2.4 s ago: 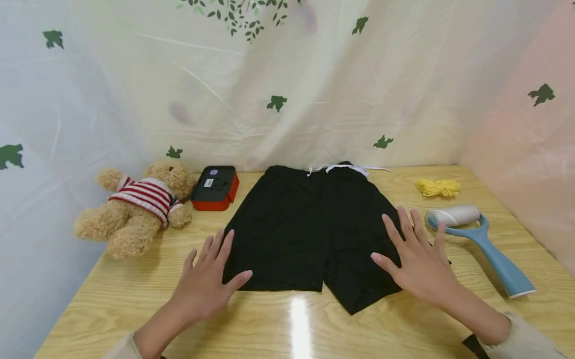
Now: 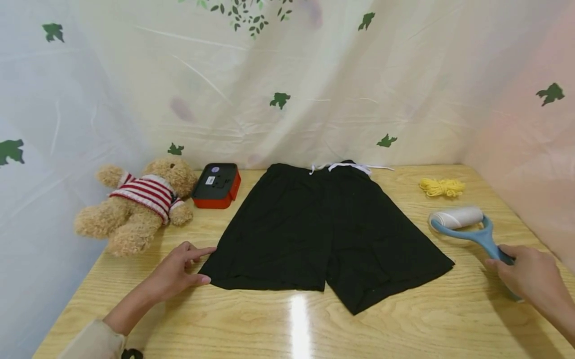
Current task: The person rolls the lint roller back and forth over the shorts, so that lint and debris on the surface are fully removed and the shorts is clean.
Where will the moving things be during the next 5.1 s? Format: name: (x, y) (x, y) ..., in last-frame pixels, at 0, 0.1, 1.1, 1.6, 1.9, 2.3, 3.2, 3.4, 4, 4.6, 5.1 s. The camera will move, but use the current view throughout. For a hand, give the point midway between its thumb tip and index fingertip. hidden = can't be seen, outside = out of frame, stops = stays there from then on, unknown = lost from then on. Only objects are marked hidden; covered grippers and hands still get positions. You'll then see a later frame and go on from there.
blue lint roller with white roll: (482, 237) (481, 237) (447, 213) (385, 223) (325, 232) (268, 245) (257, 255) (271, 257) (309, 261) (354, 266) (394, 260)
right hand: (495, 254) (496, 253) (469, 229) (409, 233) (348, 236) (288, 245) (279, 257) (292, 260) (331, 262) (376, 268) (418, 263)

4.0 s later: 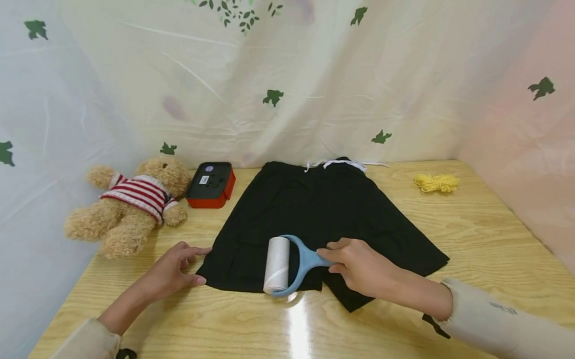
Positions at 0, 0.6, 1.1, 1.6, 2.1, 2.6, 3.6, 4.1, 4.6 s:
blue lint roller with white roll: (304, 259) (349, 264) (389, 257) (432, 249) (473, 242) (472, 239) (325, 211) (256, 230) (243, 237)
right hand: (326, 260) (371, 265) (413, 259) (458, 252) (502, 244) (502, 242) (345, 212) (275, 228) (260, 238)

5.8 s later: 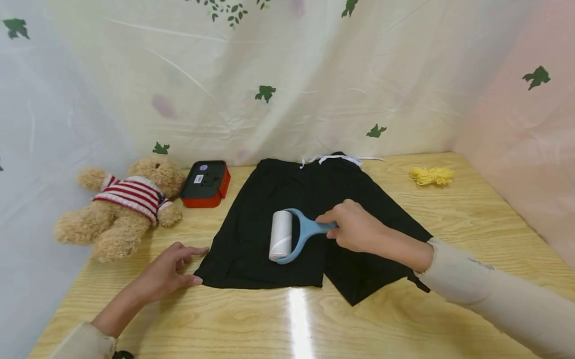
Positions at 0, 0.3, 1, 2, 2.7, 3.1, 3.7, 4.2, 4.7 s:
blue lint roller with white roll: (305, 228) (332, 226) (390, 223) (450, 216) (373, 186) (281, 193) (261, 209) (283, 212) (320, 209)
right hand: (323, 227) (352, 225) (412, 225) (476, 219) (393, 188) (300, 192) (277, 209) (300, 210) (337, 209)

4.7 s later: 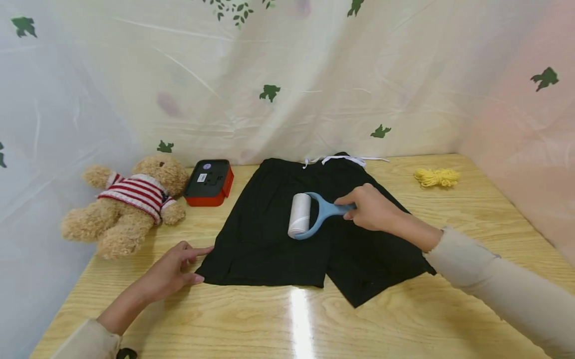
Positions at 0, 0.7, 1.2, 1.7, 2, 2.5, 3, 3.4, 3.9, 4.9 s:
blue lint roller with white roll: (323, 209) (377, 207) (418, 201) (425, 201) (418, 196) (352, 173) (287, 179) (268, 194) (271, 193) (298, 189)
right hand: (341, 209) (397, 206) (438, 202) (446, 202) (440, 198) (372, 175) (304, 179) (282, 191) (287, 191) (314, 187)

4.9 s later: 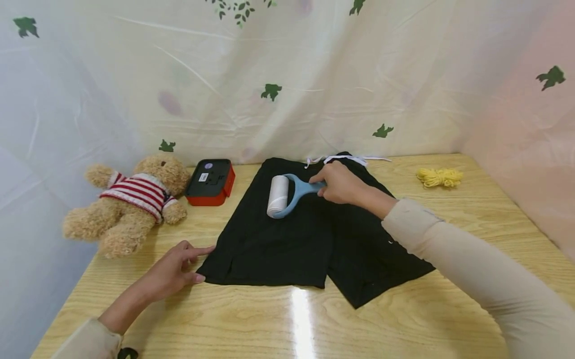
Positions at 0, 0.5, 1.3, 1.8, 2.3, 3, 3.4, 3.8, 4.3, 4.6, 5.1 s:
blue lint roller with white roll: (299, 188) (327, 190) (373, 186) (394, 189) (404, 190) (404, 190) (398, 177) (355, 164) (290, 167) (278, 178) (287, 176)
right hand: (316, 187) (344, 189) (391, 187) (414, 191) (425, 193) (425, 193) (419, 181) (374, 167) (306, 171) (293, 176) (301, 175)

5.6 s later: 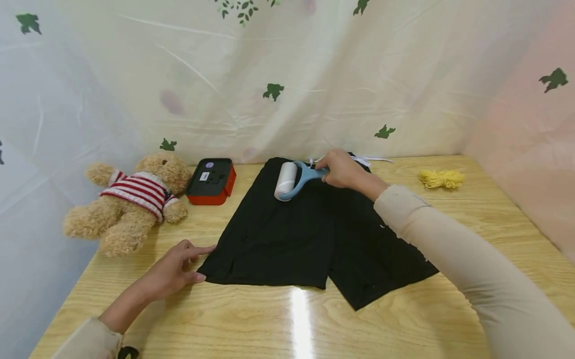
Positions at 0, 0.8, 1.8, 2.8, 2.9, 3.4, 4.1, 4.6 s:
blue lint roller with white roll: (305, 175) (336, 174) (388, 171) (399, 175) (399, 175) (399, 171) (310, 162) (284, 165)
right hand: (320, 174) (352, 173) (406, 173) (417, 177) (417, 177) (416, 175) (326, 165) (304, 169)

